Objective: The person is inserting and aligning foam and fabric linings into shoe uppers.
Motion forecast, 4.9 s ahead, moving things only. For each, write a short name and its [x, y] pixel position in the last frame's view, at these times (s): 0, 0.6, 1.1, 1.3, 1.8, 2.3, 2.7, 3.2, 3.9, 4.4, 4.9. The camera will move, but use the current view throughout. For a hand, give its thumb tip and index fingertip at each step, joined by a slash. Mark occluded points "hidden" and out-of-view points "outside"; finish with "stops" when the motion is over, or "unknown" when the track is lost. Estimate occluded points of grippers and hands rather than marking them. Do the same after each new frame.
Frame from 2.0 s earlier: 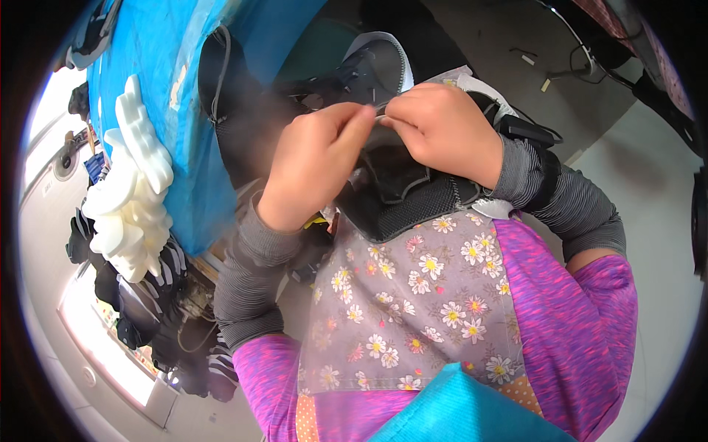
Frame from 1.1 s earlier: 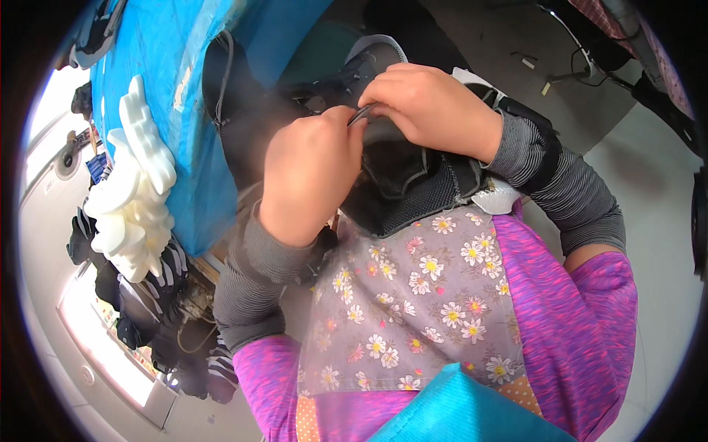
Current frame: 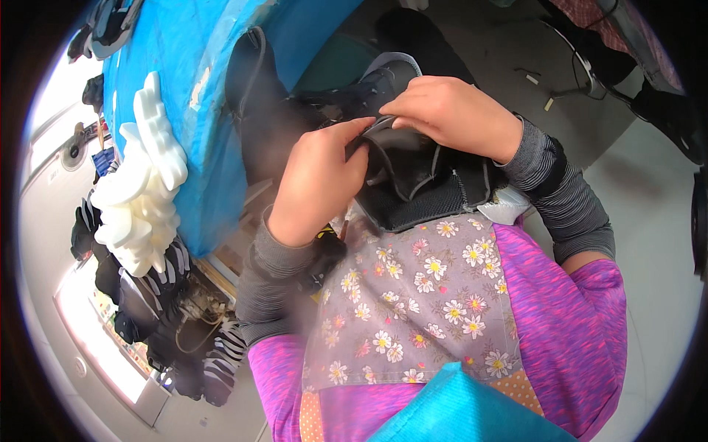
black shoe upper with grey lining: [426, 168] [418, 170] [423, 168] [413, 172] [402, 177] [404, 177] [376, 203] [374, 194] [332, 172] [321, 164] [312, 185]
left hand: [360, 147]/[365, 121] [367, 149]/[367, 127] [363, 142]/[367, 116] [364, 140]/[369, 114] [373, 129]/[361, 124] [374, 134]/[379, 112] [378, 126]/[383, 112] [379, 137]/[377, 131] [385, 128]/[379, 122] [389, 119]/[383, 121] [391, 95]/[385, 92]
right hand: [398, 125]/[391, 112] [395, 127]/[383, 119] [392, 165]/[408, 154] [396, 147]/[411, 143] [398, 137]/[423, 125] [407, 124]/[425, 127] [462, 116]/[437, 112] [412, 161]/[404, 151] [410, 125]/[429, 123] [399, 148]/[416, 143] [434, 104]/[447, 99]

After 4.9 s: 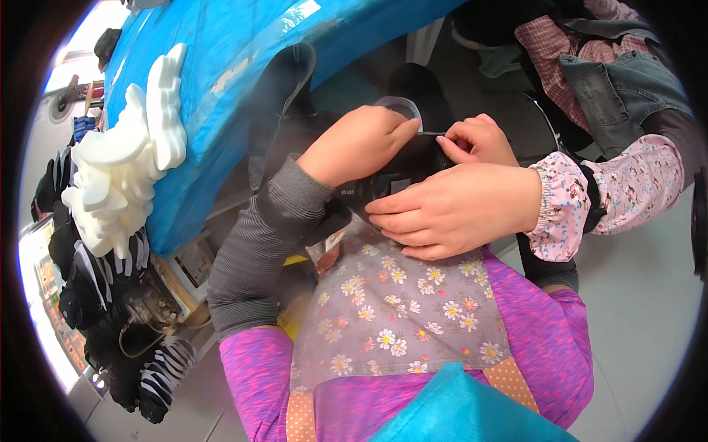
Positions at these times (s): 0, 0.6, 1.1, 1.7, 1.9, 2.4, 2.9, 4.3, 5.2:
black shoe upper with grey lining: [415, 168] [398, 153] outside outside outside outside outside hidden hidden
black shoe upper with white trim: [323, 122] [323, 122] [340, 146] [359, 149] [357, 149] [359, 146] [360, 149] [337, 148] [335, 146]
left hand: [411, 135]/[403, 132] [278, 143]/[281, 110] [274, 170]/[280, 164] [330, 146]/[318, 146] [313, 146]/[310, 139] [328, 131]/[316, 133] [339, 125]/[330, 141] [309, 131]/[305, 142] [314, 133]/[308, 140]
right hand: [438, 150]/[450, 148] [465, 126]/[421, 135] [495, 48]/[470, 45] [421, 122]/[427, 111] [418, 124]/[394, 128] [417, 136]/[378, 142] [407, 154]/[373, 156] [383, 157]/[352, 158] [383, 157]/[352, 155]

